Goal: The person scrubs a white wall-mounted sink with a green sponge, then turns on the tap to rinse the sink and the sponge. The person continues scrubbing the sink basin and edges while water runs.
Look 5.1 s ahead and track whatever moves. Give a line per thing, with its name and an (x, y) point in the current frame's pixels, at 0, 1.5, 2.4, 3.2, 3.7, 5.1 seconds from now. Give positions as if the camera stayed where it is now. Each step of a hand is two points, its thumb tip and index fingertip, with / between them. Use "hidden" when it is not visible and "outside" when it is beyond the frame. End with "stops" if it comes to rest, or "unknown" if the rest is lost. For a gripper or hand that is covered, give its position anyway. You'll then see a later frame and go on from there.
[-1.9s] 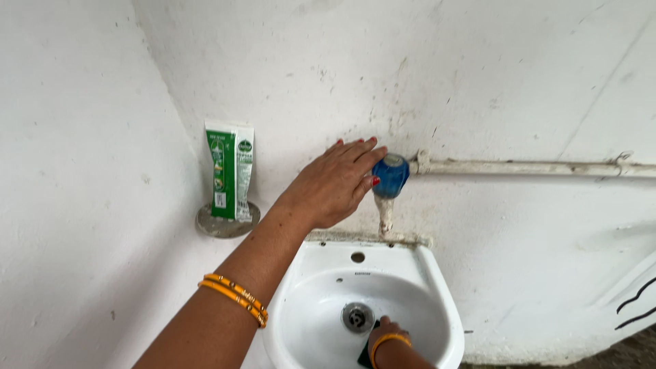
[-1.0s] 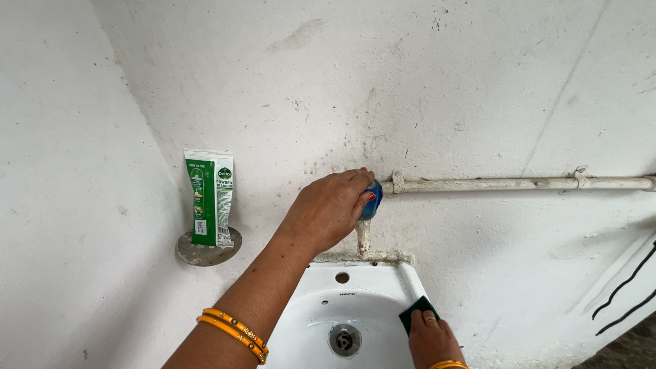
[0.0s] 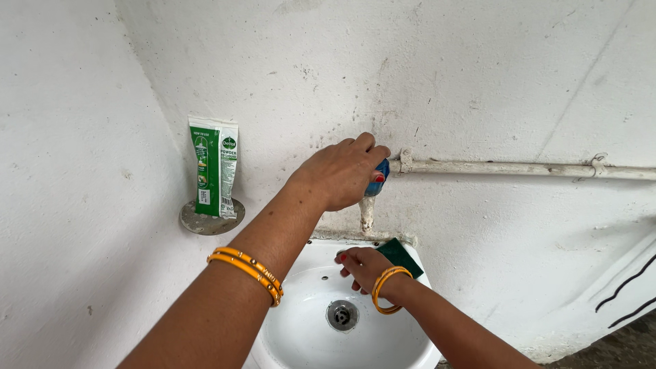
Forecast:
dark green scouring sponge: (400, 259) (400, 259) (400, 259) (400, 259) (371, 256) (395, 245)
blue tap knob: (378, 175) (362, 174) stops
left hand: (376, 181)/(383, 156) (322, 229)/(335, 233) (363, 294)/(355, 298) (357, 253)/(360, 260) (313, 256)/(319, 247) (353, 253)/(370, 255)
right hand: (345, 260)/(341, 266) (357, 244)/(361, 241) (338, 274)/(337, 290) (351, 295)/(347, 291) (361, 281)/(356, 261) (366, 289)/(371, 272)

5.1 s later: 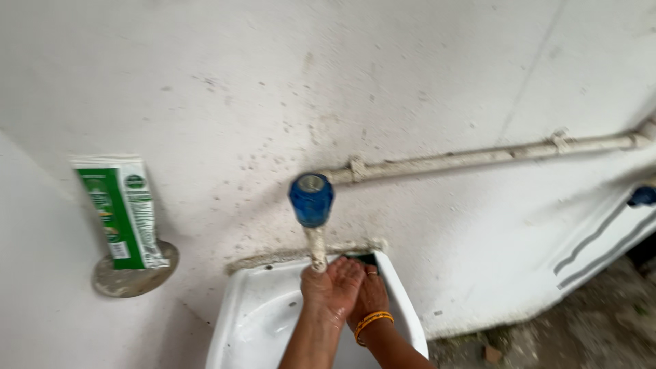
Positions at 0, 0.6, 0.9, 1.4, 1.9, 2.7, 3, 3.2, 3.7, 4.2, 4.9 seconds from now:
dark green scouring sponge: (365, 262) (361, 269) (348, 270) (287, 292) (220, 317) (184, 308) (162, 364) outside outside outside outside
left hand: (324, 259)/(343, 256) (309, 263)/(333, 261) (298, 269)/(322, 263) (308, 265)/(312, 265) (274, 268)/(300, 259) (317, 272)/(328, 266) (318, 276)/(326, 264) (291, 262)/(304, 258) (287, 251)/(316, 245) (275, 256)/(302, 243) (281, 249)/(301, 243)
right hand: (343, 292)/(347, 272) (332, 293)/(336, 264) (329, 293)/(334, 266) (340, 258)/(330, 245) (279, 281)/(277, 270) (237, 298)/(217, 294) (222, 340)/(210, 337) (235, 350)/(209, 347) outside outside outside

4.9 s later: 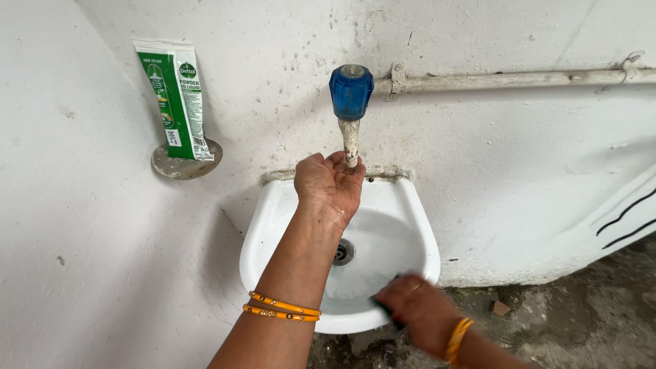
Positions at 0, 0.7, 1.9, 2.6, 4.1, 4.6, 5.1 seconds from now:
dark green scouring sponge: (393, 302) (426, 279) (400, 204) (364, 194) (354, 192) (243, 231) (318, 313)
left hand: (320, 158)/(339, 153) (342, 170)/(354, 164) (331, 175)/(349, 169) (320, 179)/(331, 180) (291, 161)/(305, 166) (291, 160)/(302, 164) (310, 156)/(322, 162)
right hand: (399, 312)/(373, 294) (431, 284)/(407, 278) (407, 215)/(391, 198) (340, 236)/(340, 204) (344, 213)/(348, 183) (253, 271)/(243, 244) (345, 333)/(310, 305)

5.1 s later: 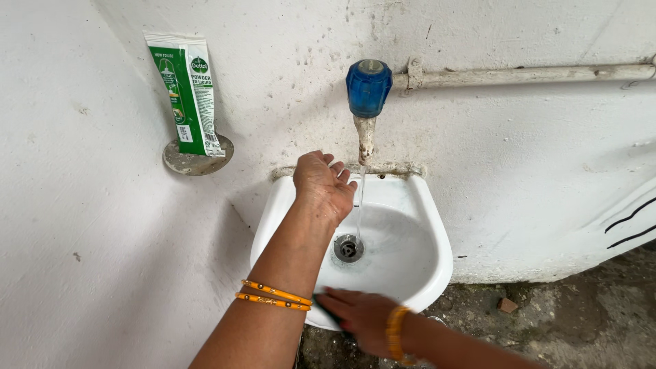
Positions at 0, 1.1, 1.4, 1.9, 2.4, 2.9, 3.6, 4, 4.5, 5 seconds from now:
dark green scouring sponge: (330, 312) (427, 223) (411, 198) (411, 195) (409, 194) (421, 205) (403, 199) (393, 195) (359, 245) (319, 305)
left hand: (321, 154)/(332, 159) (339, 167)/(350, 168) (339, 174)/(353, 175) (338, 173)/(353, 173) (340, 167)/(359, 167) (341, 168)/(354, 164) (317, 164)/(340, 177) (303, 158)/(321, 174) (289, 146)/(302, 166) (316, 149)/(331, 164)
right hand: (358, 331)/(322, 303) (461, 231)/(416, 229) (432, 220)/(398, 198) (419, 213)/(405, 186) (413, 210)/(401, 182) (429, 229)/(414, 196) (329, 221)/(327, 193) (386, 214)/(385, 186) (278, 239)/(278, 217) (326, 318)/(314, 296)

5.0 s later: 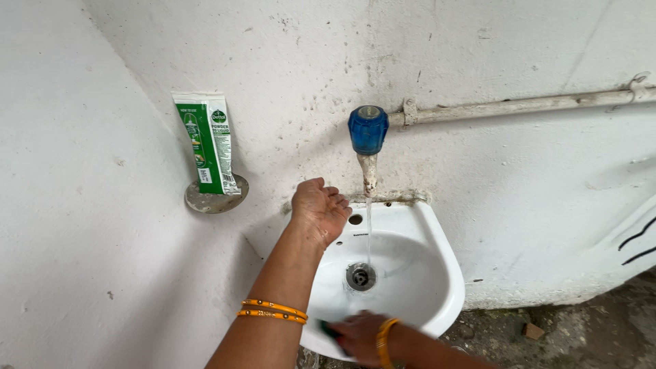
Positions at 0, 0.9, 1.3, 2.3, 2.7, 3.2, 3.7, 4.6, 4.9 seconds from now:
dark green scouring sponge: (333, 334) (400, 283) (326, 301) (410, 250) (421, 228) (423, 234) (421, 243) (438, 278) (388, 332)
left hand: (323, 181)/(338, 194) (345, 193)/(354, 200) (333, 192)/(354, 199) (344, 197)/(364, 204) (342, 197)/(364, 201) (346, 198)/(363, 202) (351, 200)/(366, 204) (341, 199)/(356, 207) (337, 196)/(353, 205)
right hand: (340, 347)/(327, 325) (411, 315)/(385, 286) (395, 290)/(376, 259) (431, 277)/(422, 262) (437, 240)/(412, 232) (437, 249)/(418, 234) (427, 263)/(420, 245) (437, 308)/(436, 287) (401, 350)/(391, 331)

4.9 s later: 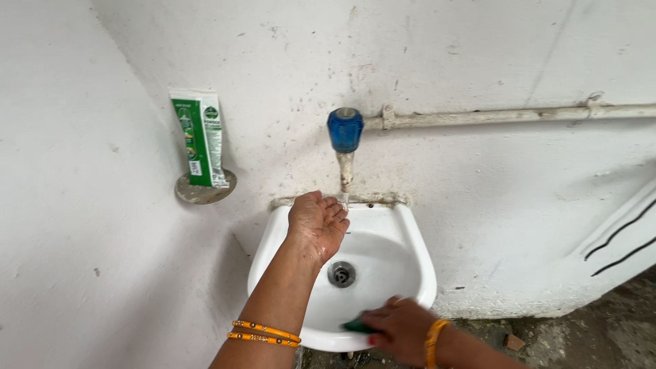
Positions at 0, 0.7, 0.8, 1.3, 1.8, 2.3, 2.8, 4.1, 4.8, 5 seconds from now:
dark green scouring sponge: (360, 326) (313, 311) (341, 319) (289, 317) (377, 326) (281, 317) (421, 282) (365, 270) (343, 229) (341, 233)
left hand: (319, 193)/(335, 203) (320, 195)/(337, 206) (320, 194)/(337, 206) (298, 198)/(317, 210) (296, 202)/(316, 212) (297, 204)/(317, 214) (332, 197)/(349, 207) (311, 195)/(330, 202) (277, 201)/(288, 201) (278, 202)/(289, 200)
right hand: (370, 342)/(363, 325) (305, 354)/(303, 324) (338, 352)/(337, 321) (282, 318)/(292, 309) (371, 340)/(361, 317) (272, 314)/(283, 303) (422, 288)/(411, 285) (371, 269)/(359, 263) (351, 226)/(344, 215) (349, 229)/(339, 216)

